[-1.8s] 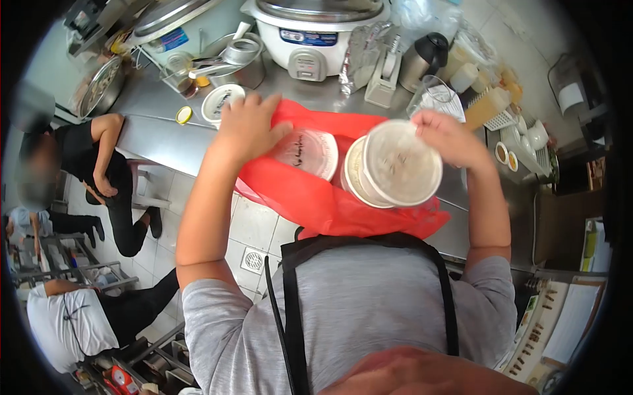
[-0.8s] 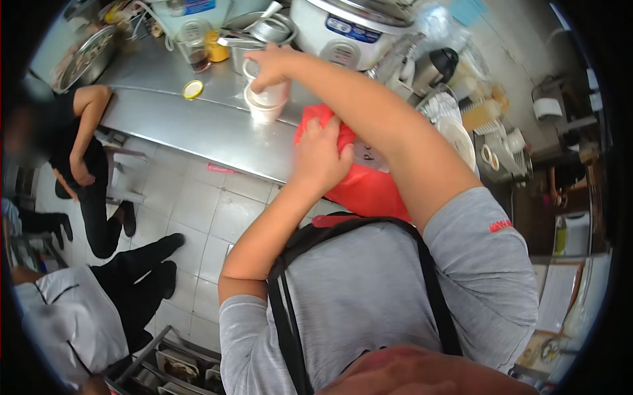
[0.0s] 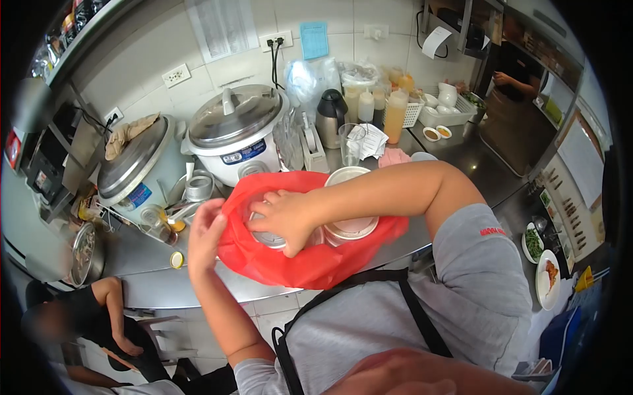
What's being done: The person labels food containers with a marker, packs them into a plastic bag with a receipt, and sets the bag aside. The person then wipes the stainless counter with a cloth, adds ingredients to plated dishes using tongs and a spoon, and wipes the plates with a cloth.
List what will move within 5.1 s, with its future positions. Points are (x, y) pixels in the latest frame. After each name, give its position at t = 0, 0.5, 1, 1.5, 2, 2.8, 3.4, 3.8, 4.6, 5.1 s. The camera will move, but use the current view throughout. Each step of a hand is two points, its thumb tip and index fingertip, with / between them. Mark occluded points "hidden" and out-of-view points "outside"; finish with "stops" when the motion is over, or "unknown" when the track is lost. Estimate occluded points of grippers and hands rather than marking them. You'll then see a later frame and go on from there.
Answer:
red plastic bag: (302, 237) (308, 237) (308, 237) (308, 237) (308, 237) (308, 237) (308, 237) (308, 237) (308, 252) (299, 254)
small white tub with clear lid and faint writing: (349, 188) (349, 188) (349, 188) (349, 188) (349, 188) (349, 188) (349, 188) (349, 188) (347, 198) (356, 276)
small white tub labeled Siomai: (272, 223) (272, 220) (286, 229) stops
small white tub labeled Hakaw: (201, 246) (189, 239) (178, 232) (260, 196) (262, 201) (262, 201) (262, 201) (262, 200) (270, 208) (270, 208)
clear bag of sauces and limes: hidden hidden hidden hidden (203, 226) (189, 261) (373, 245) (434, 158) (403, 201) (403, 201)
left hand: (222, 217)/(217, 205) (208, 254)/(204, 257) (163, 241)/(170, 242) (226, 181)/(236, 186) (176, 222)/(180, 223) (172, 250)/(174, 254) (329, 235)/(313, 217) (288, 212)/(250, 184) (349, 295)/(345, 290) (355, 310)/(355, 307)
right hand: (292, 248)/(251, 227) (295, 244)/(253, 229) (307, 210)/(272, 192) (386, 166)/(368, 153) (371, 161)/(359, 152) (378, 166)/(356, 138) (382, 215)/(366, 209) (435, 138)/(432, 138) (363, 215)/(320, 178) (378, 276)/(330, 274)

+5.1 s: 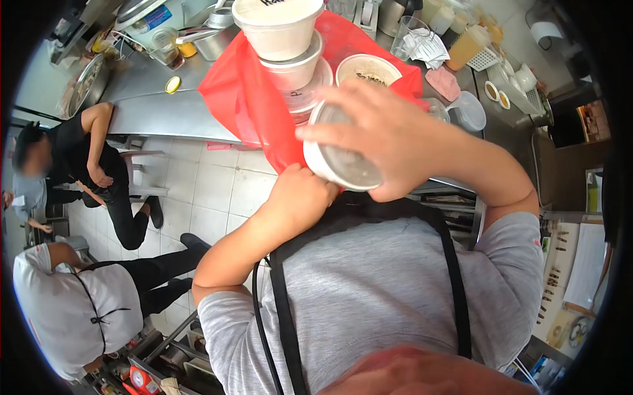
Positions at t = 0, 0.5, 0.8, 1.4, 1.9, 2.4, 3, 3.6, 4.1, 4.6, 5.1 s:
red plastic bag: (297, 104) (306, 112) (309, 112) (303, 121) (332, 106) (332, 106) (332, 106) (325, 99) (330, 49) (324, 52) (318, 56)
small white tub with clear lid and faint writing: (346, 146) (329, 151) (329, 147) (330, 147) hidden hidden hidden hidden hidden hidden hidden
small white tub labeled Siomai: (294, 67) (294, 67) (294, 67) (294, 67) (298, 51) (349, 111) (348, 115) (363, 117) stops
small white tub labeled Hakaw: (278, 20) (278, 20) (278, 20) (338, 63) (387, 141) (387, 141) (387, 141) (387, 141) hidden hidden hidden
clear bag of sauces and limes: (436, 111) (436, 111) (436, 111) (436, 111) (436, 111) (429, 108) (366, 45) (316, 52) stops
left hand: (325, 193)/(326, 190) (323, 202)/(319, 200) (323, 202)/(322, 198) (298, 168)/(291, 160) (295, 76)/(299, 62) (338, 146)/(345, 136) (327, 147)/(333, 137) (235, 109)/(219, 86) (150, 36)/(172, 20) unknown
right hand: (371, 162)/(313, 118) (341, 162)/(308, 152) (341, 168)/(320, 153) (377, 103)/(385, 83) (396, 150)/(396, 132) (428, 119)/(441, 100) (383, 36)/(365, 14) (403, 119)/(409, 62) unknown

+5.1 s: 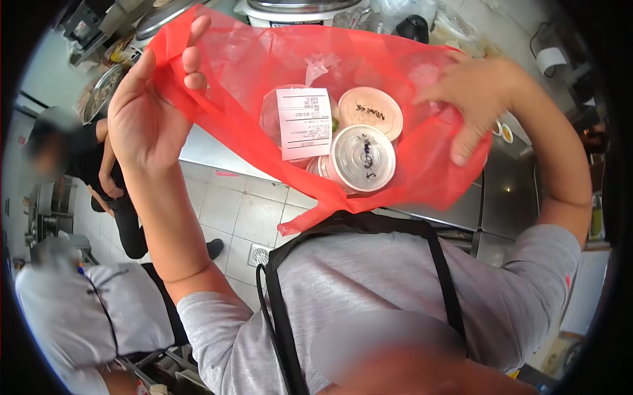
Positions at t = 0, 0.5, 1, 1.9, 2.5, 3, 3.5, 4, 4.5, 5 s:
red plastic bag: (321, 114) (318, 113) (358, 112) (526, 115) (571, 201) (564, 213) (559, 206) stops
small white tub labeled Siomai: (362, 158) (362, 116) hidden hidden hidden hidden hidden hidden hidden hidden
paper receipt: (305, 122) (295, 108) hidden hidden hidden (574, 210) stops
blue cloth: (408, 167) (408, 167) (408, 167) (408, 167) (408, 167) (408, 167) (408, 167) (360, 125) (223, 85) (281, 76)
left hand: (142, 53)/(186, 19) outside (390, 3)/(399, 2) unknown
right hand: (460, 157)/(430, 100) (503, 21)/(516, 30) (455, 7)/outside (536, 188)/(533, 189) (529, 217)/(535, 219) (527, 213)/(535, 216) (524, 212)/(534, 214) (505, 218)/(517, 218) (486, 219)/(490, 220) (485, 240)/(486, 239)

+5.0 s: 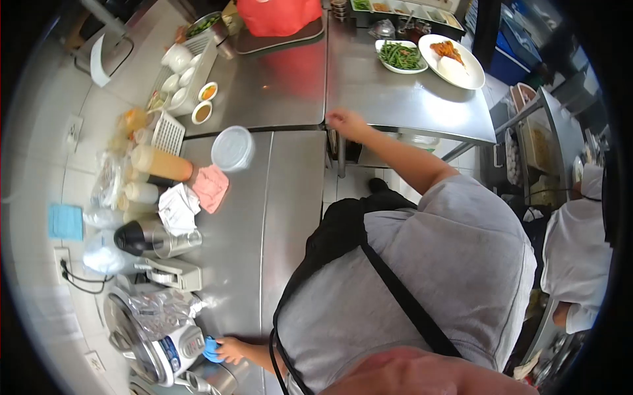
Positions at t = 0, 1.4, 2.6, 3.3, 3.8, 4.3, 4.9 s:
white plate of rice and chicken: (451, 61) (443, 76) (411, 78) stops
white dish of green beans: (401, 56) (378, 61) (337, 54) stops
left hand: (216, 341)/(215, 352) (365, 72)/(365, 70) (335, 80)/(323, 76) (335, 79)/(327, 76) stops
right hand: (332, 120)/(330, 115) (466, 100)/(461, 102) (394, 12)/(393, 13) (410, 1)/(408, 0) (409, 5)/(407, 5) (405, 5)/(407, 5) outside

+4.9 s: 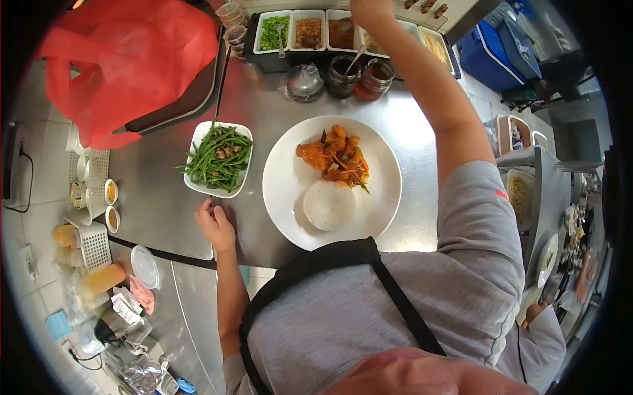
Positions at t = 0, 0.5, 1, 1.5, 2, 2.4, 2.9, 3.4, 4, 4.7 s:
metal spoon: (363, 41) (364, 39) (364, 21) (364, 124) (366, 127) (377, 106) (403, 14) (410, 45) (366, 74) (395, 73)
right hand: (356, 14)/(359, 13) (354, 21)/(358, 20) (386, 27)/(388, 31) (394, 139)/(396, 141) (398, 145)/(401, 147) (404, 126)/(406, 126) (408, 17)/(413, 18) (420, 51)/(419, 48) (370, 81)/(376, 77) (426, 78)/(424, 74)

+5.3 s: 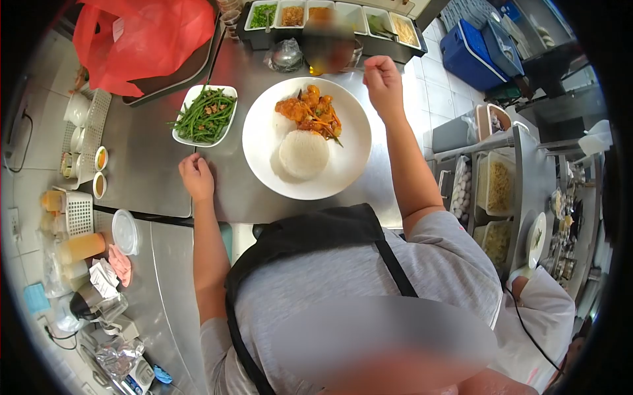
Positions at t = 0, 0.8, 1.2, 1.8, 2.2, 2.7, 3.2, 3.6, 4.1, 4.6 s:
white dish of green beans: (205, 116) (205, 116) (205, 116) (205, 116) (205, 116) (205, 117) (206, 149) (203, 158) stops
metal spoon: (348, 68) (345, 84) (358, 46) (361, 41) (385, 31) hidden hidden hidden hidden hidden
metal tongs: hidden hidden hidden hidden hidden hidden (371, 28) (193, 138) (179, 151) (210, 144)
left hand: (200, 160)/(197, 155) (201, 160)/(198, 156) (202, 160)/(199, 157) (266, 165)/(269, 153) (256, 163)/(262, 160) (215, 138)/(218, 136) (210, 182)/(211, 173) (208, 189)/(209, 184) stops
right hand: (369, 65)/(367, 64) (365, 99)/(363, 98) (389, 56)/(390, 53) (370, 33)/(377, 29) (394, 36)/(397, 34) (406, 32)/(415, 34) (377, 44)/(376, 35) (210, 136)/(209, 126) (195, 145)/(195, 139) (225, 140)/(226, 133)

